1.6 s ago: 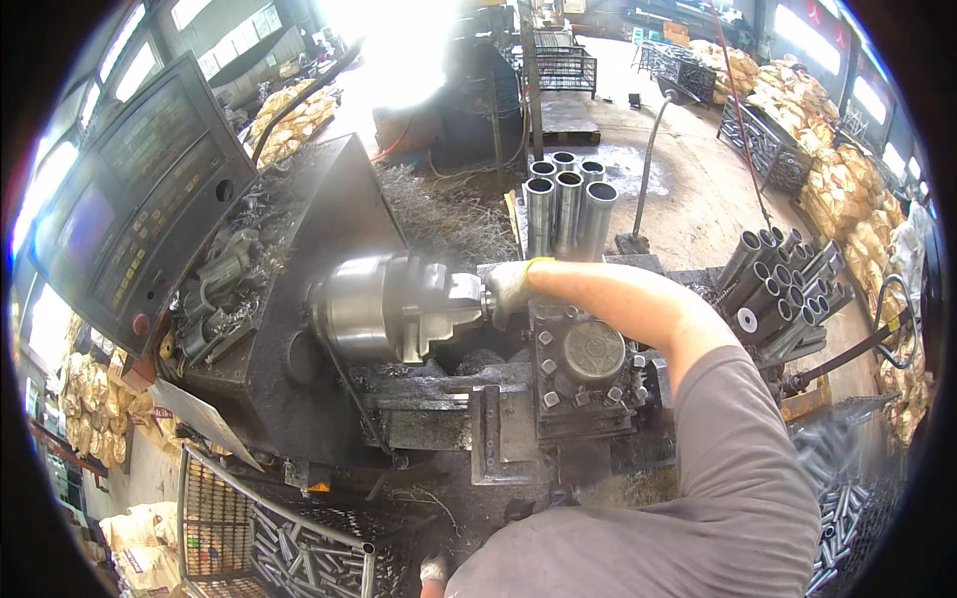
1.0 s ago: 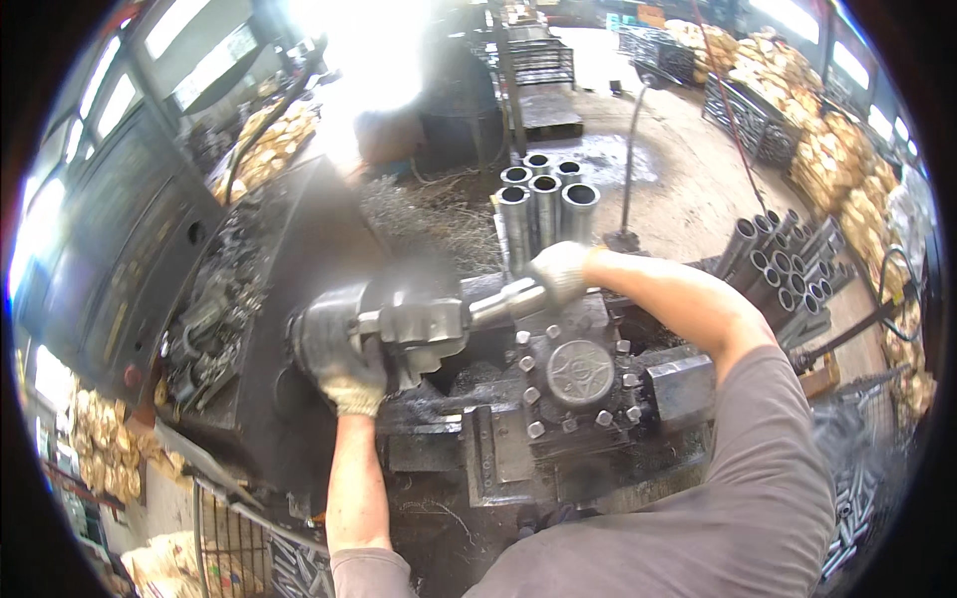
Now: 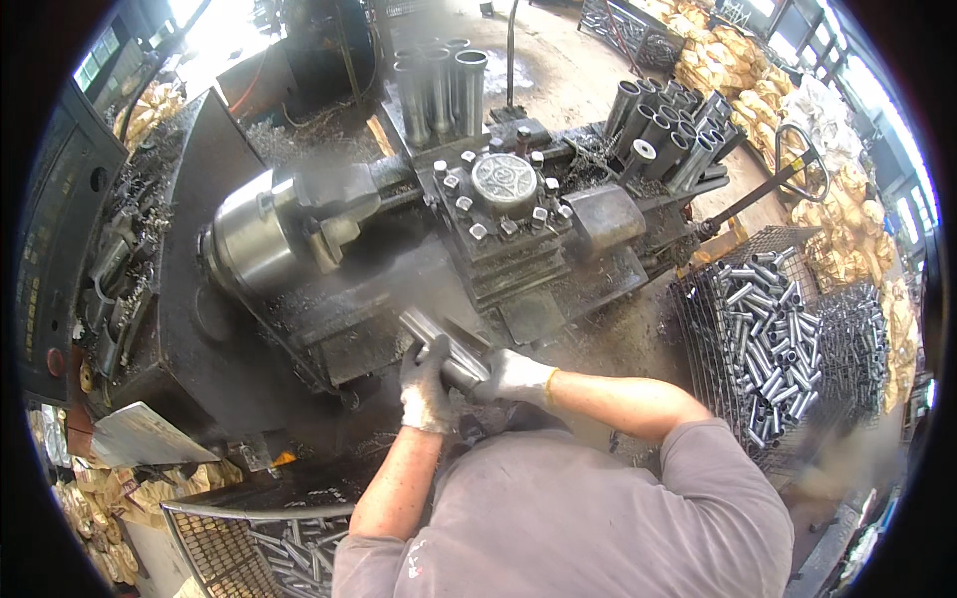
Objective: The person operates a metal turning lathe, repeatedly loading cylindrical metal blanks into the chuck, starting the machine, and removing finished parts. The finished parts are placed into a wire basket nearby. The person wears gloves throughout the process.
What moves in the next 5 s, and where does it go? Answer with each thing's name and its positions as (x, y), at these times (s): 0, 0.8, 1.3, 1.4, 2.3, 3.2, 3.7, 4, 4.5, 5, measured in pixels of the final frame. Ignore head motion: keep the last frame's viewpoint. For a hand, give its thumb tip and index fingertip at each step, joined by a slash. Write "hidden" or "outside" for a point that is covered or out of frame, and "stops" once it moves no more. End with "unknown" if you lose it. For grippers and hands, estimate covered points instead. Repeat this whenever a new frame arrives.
flared steel tube: (446, 350) (550, 295) stops
flared steel tube: (468, 93) (468, 93) (450, 100) (419, 155) (436, 333) (380, 198) (376, 193) (379, 192) (380, 183) (387, 187)
split metal sleeve half: (440, 365) (397, 374) (409, 376) (400, 361) (457, 325) hidden hidden hidden hidden hidden
split metal sleeve half: (464, 347) (456, 354) (456, 354) (456, 354) (427, 342) hidden hidden hidden hidden hidden
left hand: (439, 337)/(435, 328) (342, 356)/(386, 329) (358, 360)/(387, 344) (345, 354)/(381, 333) (407, 314)/(417, 301) (343, 456)/(346, 456) (340, 414)/(345, 415) (296, 467)/(309, 460) (271, 476)/(285, 474) (114, 347)/(87, 333)
right hand: (473, 399)/(482, 385) (572, 194)/(563, 166) (468, 115)/(466, 100) (460, 191)/(456, 178) (437, 373)/(420, 320) (427, 210)/(427, 191) (407, 210)/(402, 194) (421, 205)/(422, 190) (407, 193)/(393, 161) (612, 194)/(606, 173)

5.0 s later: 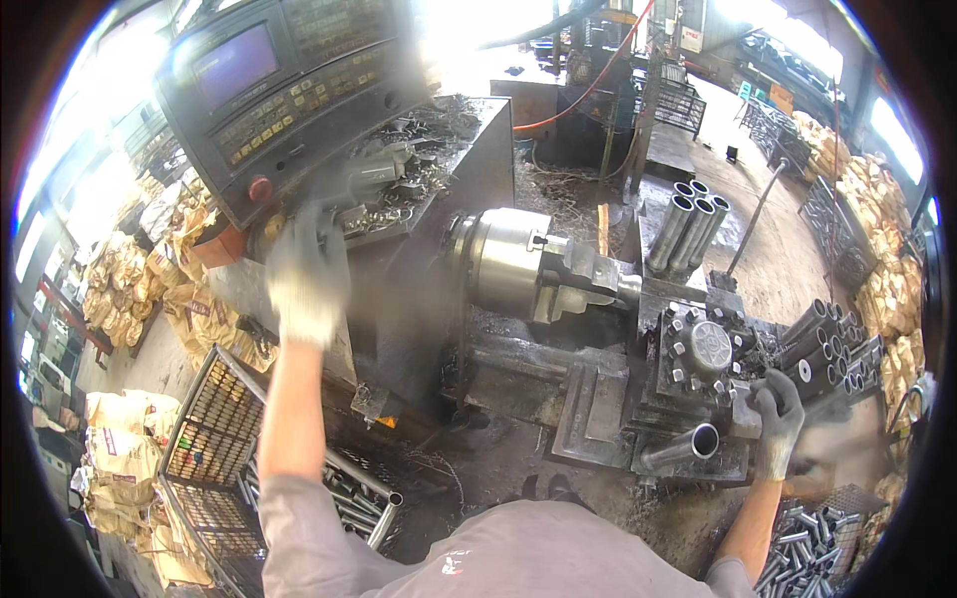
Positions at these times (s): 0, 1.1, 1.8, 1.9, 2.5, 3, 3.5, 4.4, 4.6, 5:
flared steel tube: (682, 447) (659, 449) outside outside hidden hidden hidden hidden hidden hidden
left hand: (325, 238)/(306, 206) outside outside outside unknown
right hand: (761, 390)/(766, 371) (633, 462)/(642, 446) outside outside unknown

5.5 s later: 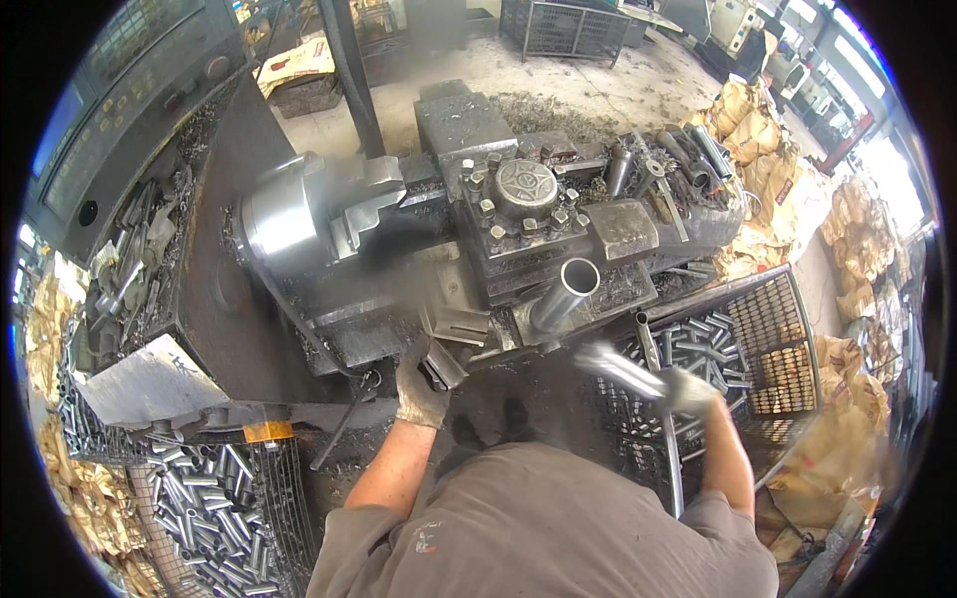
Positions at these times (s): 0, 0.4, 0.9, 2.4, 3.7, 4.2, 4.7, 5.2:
flared steel tube: (562, 296) (554, 296) (389, 371) (403, 165) hidden hidden hidden hidden
split metal sleeve half: (441, 365) (433, 382) (387, 374) hidden hidden hidden hidden hidden
split metal sleeve half: (461, 326) (461, 326) (447, 305) hidden hidden hidden hidden hidden
left hand: (421, 341)/(438, 334) (404, 346)/(438, 348) (351, 326)/(387, 320) (270, 453)/(281, 447) (409, 494)/(404, 493) (687, 590)/(692, 581) outside outside
right hand: (644, 415)/(647, 391) (540, 336)/(551, 300) (448, 322)/(454, 305) (435, 185)/(427, 161) (447, 435)/(427, 425) outside outside (265, 559)/(266, 555)

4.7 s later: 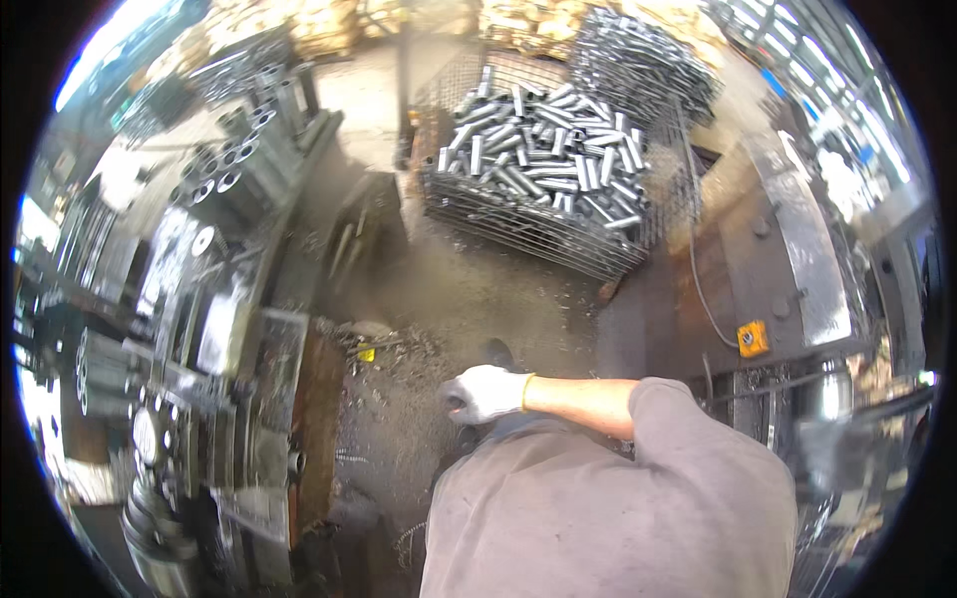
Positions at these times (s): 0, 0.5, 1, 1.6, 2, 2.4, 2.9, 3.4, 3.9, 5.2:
flared steel tube: hidden hidden hidden hidden hidden hidden hidden (116, 482) (116, 482) (149, 495)
flared steel tube: hidden (594, 179) (594, 179) (552, 180) (409, 257) (301, 476) (234, 506) (225, 486) stops
flared steel tube: hidden (613, 158) (608, 176) (569, 159) (423, 219) (293, 356) (119, 342) stops
left hand: (319, 561)/(315, 566) (434, 364)/(433, 370) (473, 307)/(470, 314) (552, 231)/(544, 205) (374, 294)/(340, 302) (321, 446)/(295, 440) (249, 483)/(240, 494) (179, 532)/(142, 534) (147, 518)/(115, 509) (190, 547)/(156, 533)
right hand: (456, 413)/(450, 400) (583, 223)/(574, 220) (610, 199)/(603, 199) (585, 184)/(573, 191) (467, 222)/(452, 239) (317, 296)/(310, 317) (118, 342)/(117, 329) (110, 349)/(105, 333) (135, 411)/(133, 408) (190, 500)/(186, 468)

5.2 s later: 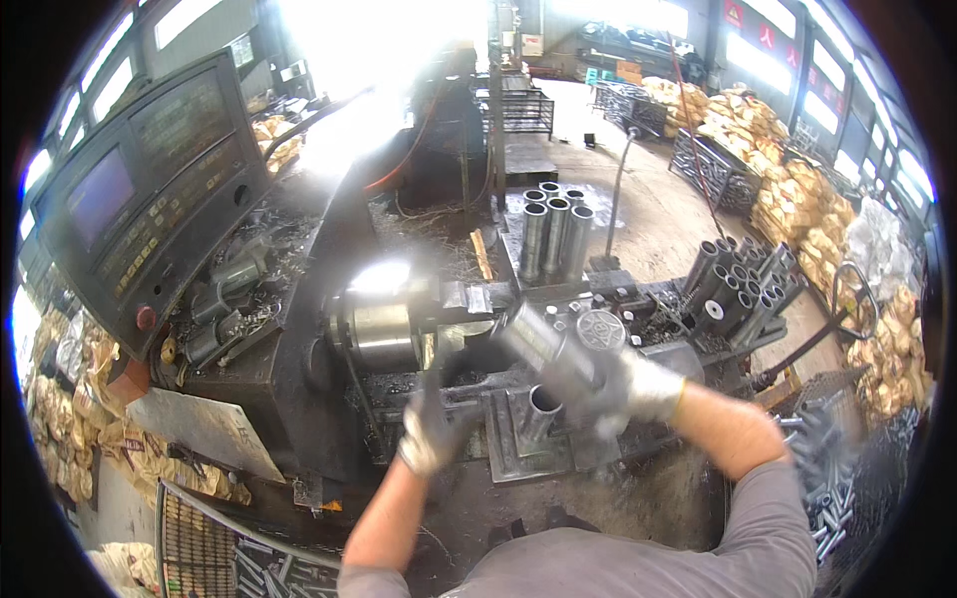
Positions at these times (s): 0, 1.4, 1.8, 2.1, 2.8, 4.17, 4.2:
flared steel tube: (550, 354) (628, 429) stops
flared steel tube: (540, 414) (464, 424) (461, 465) (511, 405) (501, 308) stops
split metal sleeve half: hidden (447, 446) (442, 469) (493, 428) hidden hidden hidden
split metal sleeve half: (568, 368) (514, 465) (501, 439) (523, 421) (507, 308) hidden hidden
left hand: (477, 400)/(450, 337) (417, 411)/(437, 402) (399, 439)/(447, 423) (470, 403)/(495, 388) (376, 511)/(380, 507) (235, 369)/(209, 346) (224, 345)/(196, 317)
right hand: (566, 407)/(570, 382) (534, 491)/(535, 474) (505, 457)/(513, 445) (514, 457)/(512, 415) (536, 333)/(518, 309) (692, 338)/(690, 320) (695, 350)/(693, 333)

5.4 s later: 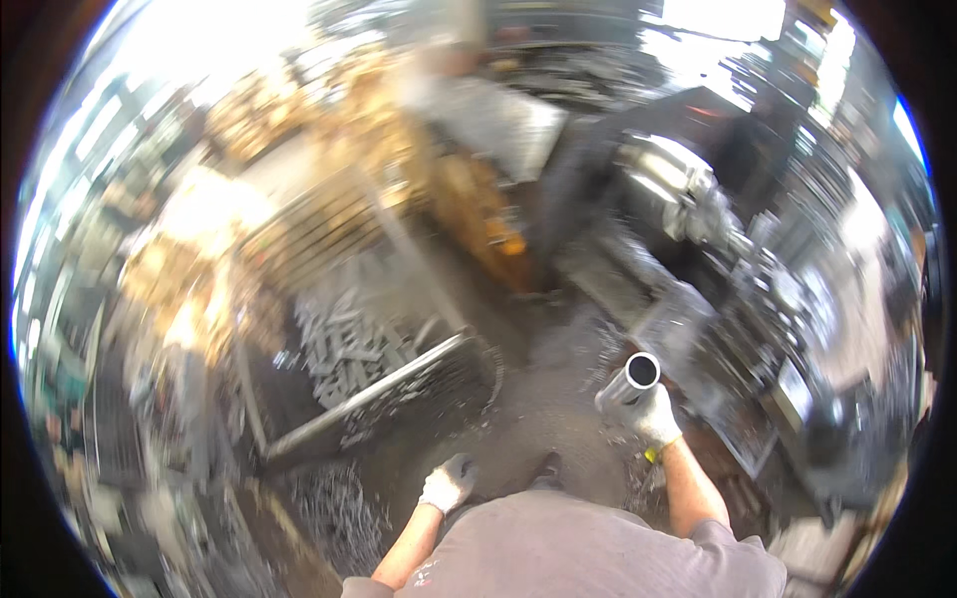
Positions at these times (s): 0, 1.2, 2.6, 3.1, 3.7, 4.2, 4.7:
flared steel tube: (628, 383) (221, 578) (221, 578) (221, 578) (221, 578) (221, 578) outside
left hand: (473, 468)/(468, 460) outside unknown
right hand: (606, 398)/(614, 393) (235, 549)/(230, 554) outside outside/(175, 597) outside (250, 515)/(230, 493) outside

